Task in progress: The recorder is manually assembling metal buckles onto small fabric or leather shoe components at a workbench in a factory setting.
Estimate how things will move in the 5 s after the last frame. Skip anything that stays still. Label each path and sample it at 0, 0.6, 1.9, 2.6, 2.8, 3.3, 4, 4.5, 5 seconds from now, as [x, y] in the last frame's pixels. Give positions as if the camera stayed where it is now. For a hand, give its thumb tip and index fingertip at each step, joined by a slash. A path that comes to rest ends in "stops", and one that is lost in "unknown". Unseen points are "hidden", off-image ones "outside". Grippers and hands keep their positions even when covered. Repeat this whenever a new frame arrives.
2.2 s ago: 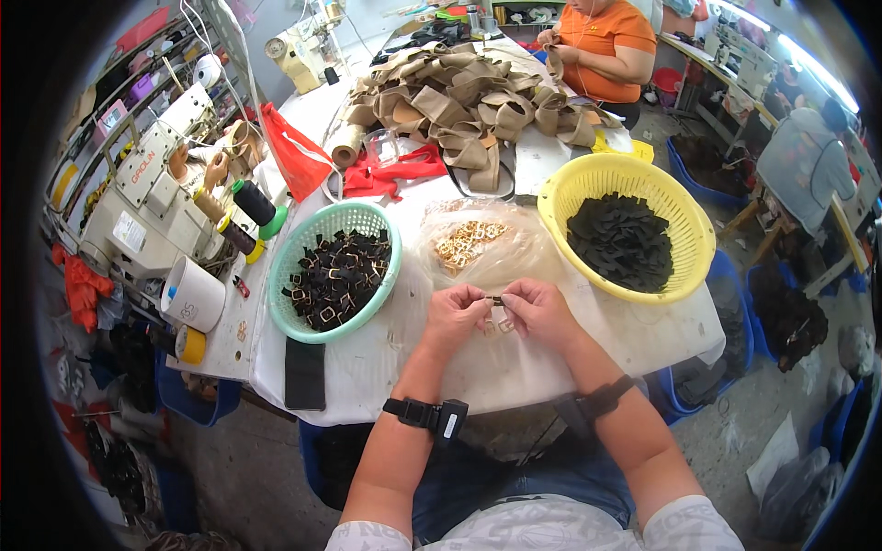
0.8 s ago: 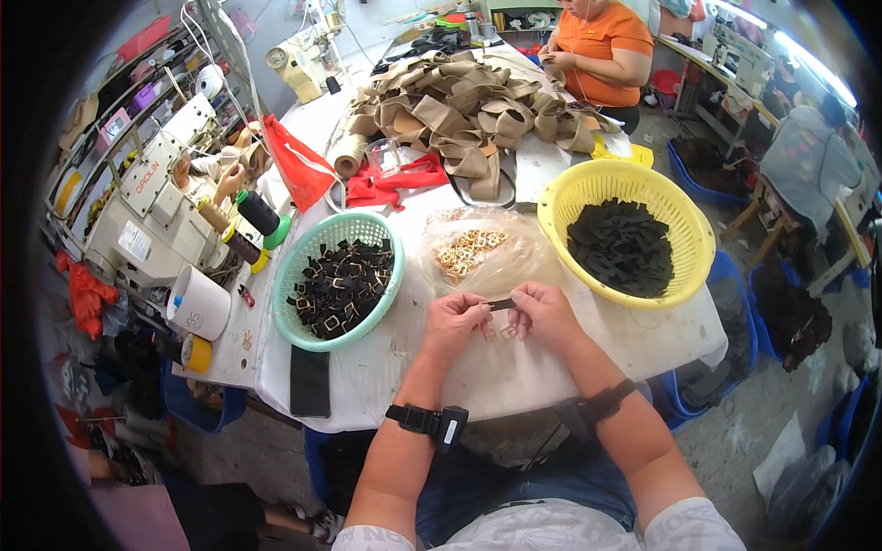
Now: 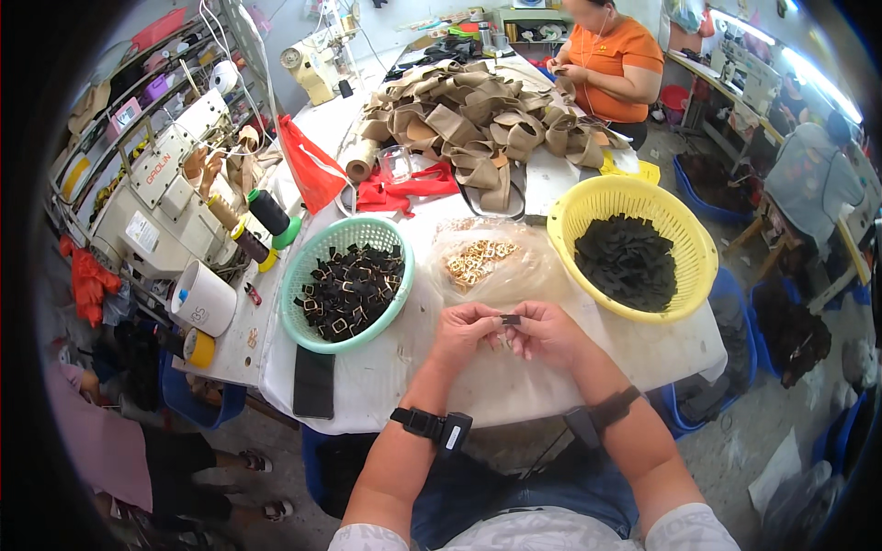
left hand: [497, 319]/[501, 316] [500, 324]/[507, 322] [501, 322]/[501, 322] [501, 322]/[504, 321] [500, 320]/[503, 319] [507, 323]/[507, 319] [507, 327]/[506, 326] [508, 339]/[506, 342] [508, 341]/[507, 343]
right hand: [515, 317]/[511, 322] [515, 321]/[515, 323] [515, 321]/[514, 323] [517, 317]/[518, 320] [516, 317]/[517, 318] [517, 323]/[519, 319] [503, 329]/[514, 323] [503, 351]/[519, 349] [505, 352]/[523, 351]

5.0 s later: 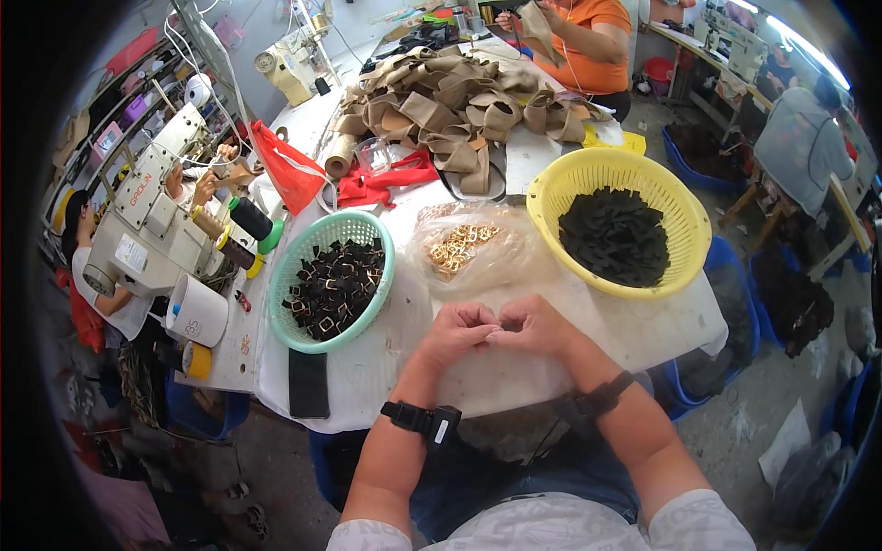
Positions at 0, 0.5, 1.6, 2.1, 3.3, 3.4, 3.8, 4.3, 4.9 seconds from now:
black fabric strip: hidden hidden hidden hidden hidden hidden hidden [523, 299] [502, 298]
gold metal buckle: [483, 330] [483, 330] [483, 330] [483, 330] [483, 330] [483, 330] [483, 330] [481, 323] [478, 313]
left hand: [496, 327]/[495, 329] [499, 324]/[498, 327] [473, 292]/[473, 297] [308, 278]/[308, 277] [471, 305]/[471, 304] [471, 305]/[471, 304] [483, 321]/[485, 310] [497, 329]/[492, 321] [474, 315]/[471, 311]
right hand: [493, 338]/[512, 336] [498, 328]/[518, 330] [510, 297]/[510, 306] [510, 287]/[509, 291] [623, 252]/[616, 245] [624, 261]/[619, 255] [636, 247]/[634, 240] [534, 301]/[531, 295] [506, 314]/[500, 311]

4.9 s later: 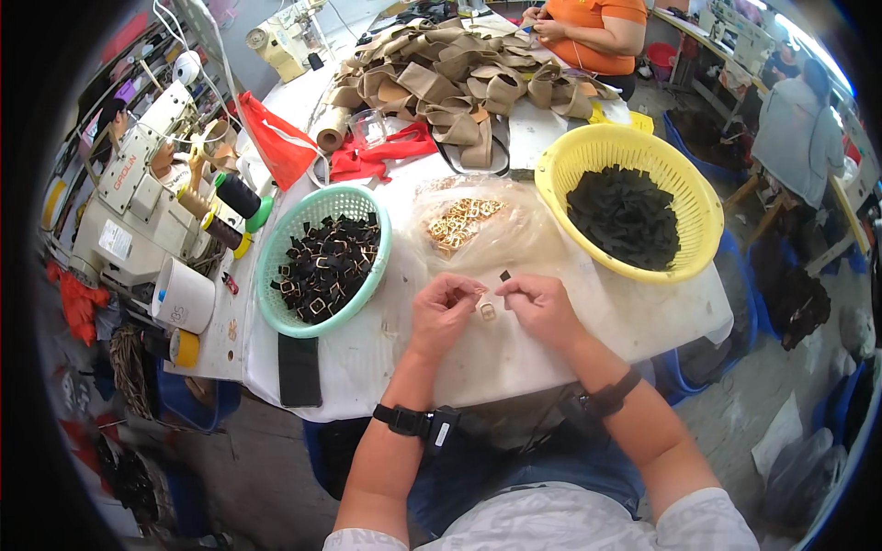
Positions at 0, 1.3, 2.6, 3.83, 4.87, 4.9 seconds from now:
black fabric strip: [506, 277] [499, 282] [505, 284] [494, 295] stops

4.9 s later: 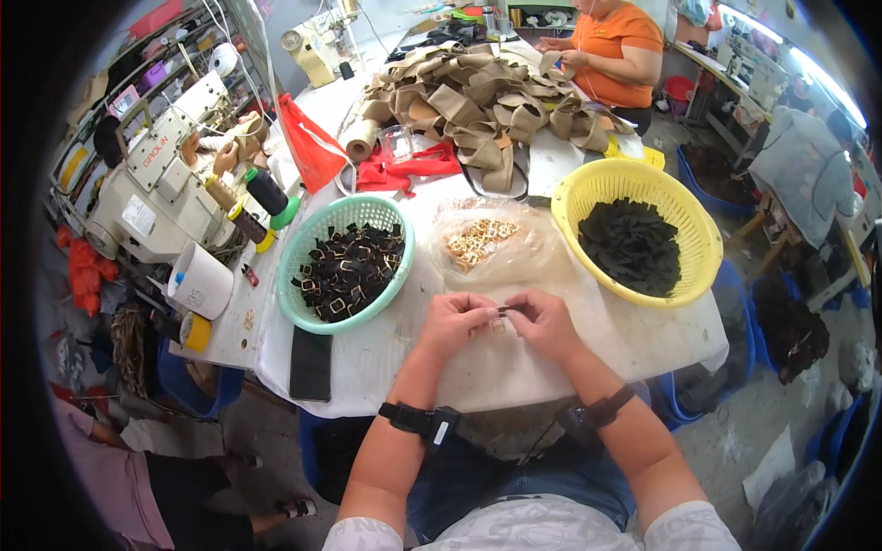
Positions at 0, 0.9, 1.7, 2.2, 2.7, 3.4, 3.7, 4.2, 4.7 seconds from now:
left hand: [492, 312]/[494, 311] [492, 316]/[493, 310] [489, 317]/[489, 312] [494, 321]/[489, 313] [488, 317]/[482, 311] [486, 317]/[480, 312] [480, 317]/[475, 313] [491, 319]/[487, 314] [501, 315]/[498, 312]
right hand: [509, 317]/[507, 307] [507, 328]/[508, 313] [507, 329]/[507, 315] [503, 331]/[502, 316] [515, 313]/[509, 321] [516, 308]/[509, 318] [523, 298]/[511, 308] [514, 311]/[507, 318] [513, 315]/[511, 318]

